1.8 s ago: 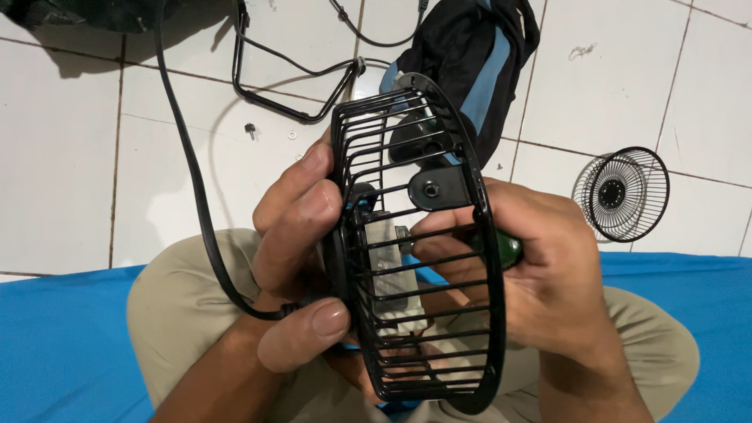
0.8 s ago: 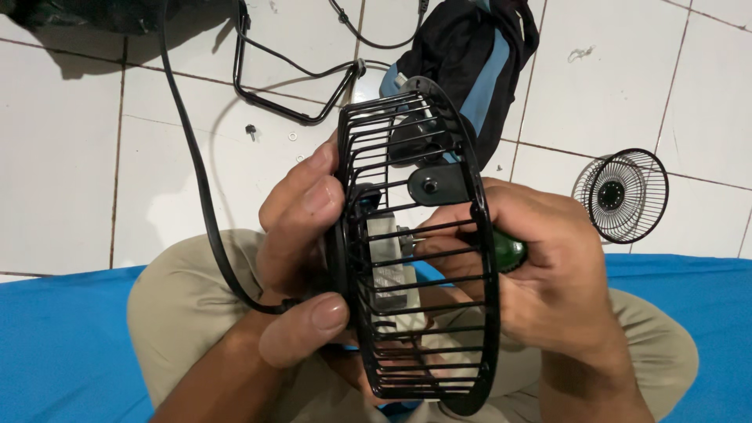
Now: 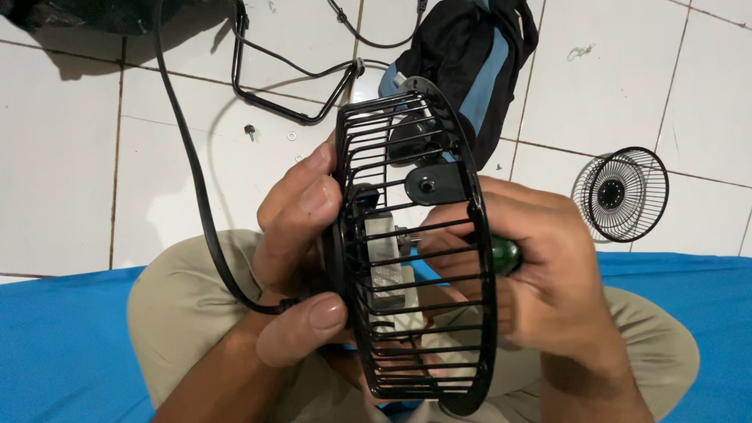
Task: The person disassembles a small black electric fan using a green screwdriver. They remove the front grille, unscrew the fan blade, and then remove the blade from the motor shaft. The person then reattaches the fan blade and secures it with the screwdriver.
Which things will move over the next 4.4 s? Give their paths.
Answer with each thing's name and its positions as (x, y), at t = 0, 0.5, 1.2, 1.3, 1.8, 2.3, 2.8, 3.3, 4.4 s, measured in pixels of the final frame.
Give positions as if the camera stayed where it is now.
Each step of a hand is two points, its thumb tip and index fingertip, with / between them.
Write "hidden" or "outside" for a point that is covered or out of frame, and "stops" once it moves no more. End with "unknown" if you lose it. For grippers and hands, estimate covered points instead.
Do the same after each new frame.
black fan body with motor, rear grille and cord: (407, 243) (401, 244) (402, 245) (401, 246) (407, 245) (407, 242) (416, 244) (413, 242) (297, 136)
green-handled screwdriver: (502, 255) (515, 245) (519, 246) (517, 246) (516, 249) (522, 240) (514, 248) (526, 243) (571, 154)
left hand: (337, 295)/(335, 225) (380, 343)/(320, 292) (401, 330)/(325, 286) (403, 324)/(323, 286) (350, 289)/(338, 218) (404, 307)/(336, 277) (381, 296)/(349, 281) (420, 306)/(345, 275) (297, 220)/(249, 126)
right hand: (429, 265)/(425, 232) (436, 236)/(467, 208) (434, 237)/(454, 205) (429, 243)/(447, 213) (431, 257)/(451, 209) (441, 241)/(470, 183) (446, 274)/(442, 229) (438, 242)/(485, 186) (528, 149)/(556, 110)

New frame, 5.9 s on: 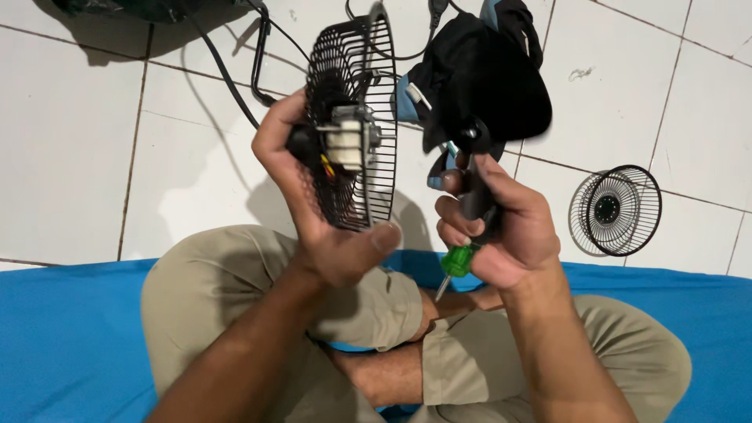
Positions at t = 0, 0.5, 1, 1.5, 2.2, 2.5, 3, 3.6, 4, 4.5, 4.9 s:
black fan body with motor, rear grille and cord: (349, 132) (390, 155) (383, 146) (371, 139) (379, 136) (382, 135) (384, 135) (388, 136) (392, 136) (388, 137) (442, 195)
green-handled screwdriver: (459, 257) (458, 271) (454, 272) (437, 273) (441, 257) (443, 248) (471, 185) (471, 185) (469, 185) (456, 236) (541, 191)
black plastic fan blade: (476, 135) (442, 163) (443, 153) (437, 149) (442, 143) (441, 141) (440, 142) (440, 142) (440, 142) (439, 142) (467, 227)
left hand: (393, 225)/(302, 105) (462, 258)/(332, 160) (458, 253)/(325, 145) (445, 242)/(320, 129) (438, 229)/(333, 114) (434, 217)/(341, 110) (437, 212)/(339, 104) (439, 213)/(338, 111) (438, 215)/(345, 112) (433, 210)/(344, 110) (418, 286)/(393, 113)
right hand: (491, 170)/(470, 166) (465, 198)/(450, 156) (467, 195)/(451, 145) (458, 188)/(438, 148) (452, 180)/(446, 145) (447, 175)/(444, 140) (442, 181)/(439, 138) (439, 181)/(440, 142) (437, 178)/(437, 143) (462, 168)/(456, 145) (524, 180)/(528, 109)

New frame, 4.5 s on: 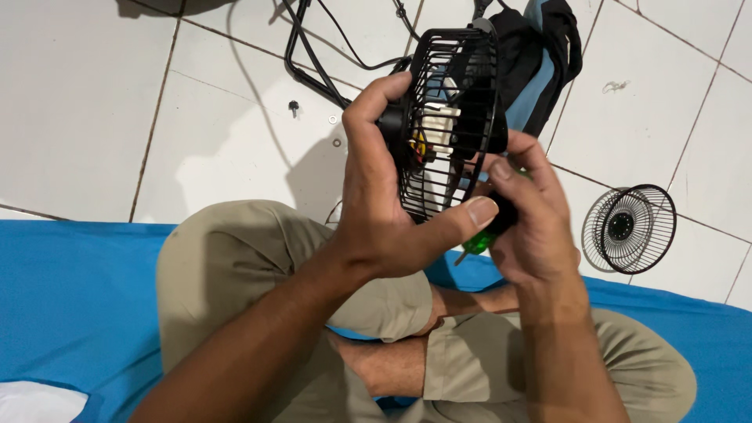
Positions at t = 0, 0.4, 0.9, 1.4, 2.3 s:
black fan body with motor, rear grille and cord: (444, 127) (482, 193) (483, 221) (557, 136) (517, 174)
green-handled screwdriver: (483, 236) (576, 200) (586, 226) (586, 209) hidden
black plastic fan blade: (481, 139) (509, 228) (507, 251) (519, 190) (506, 209)
left hand: (481, 207)/(401, 92) (457, 284)/(453, 103) (456, 297)/(482, 131) (501, 263)/(434, 98) (488, 208)/(466, 131)
right hand: (499, 168)/(493, 144) (560, 187)/(575, 116) (547, 214)/(533, 172) (592, 161)/(612, 150) (545, 171)/(566, 144)

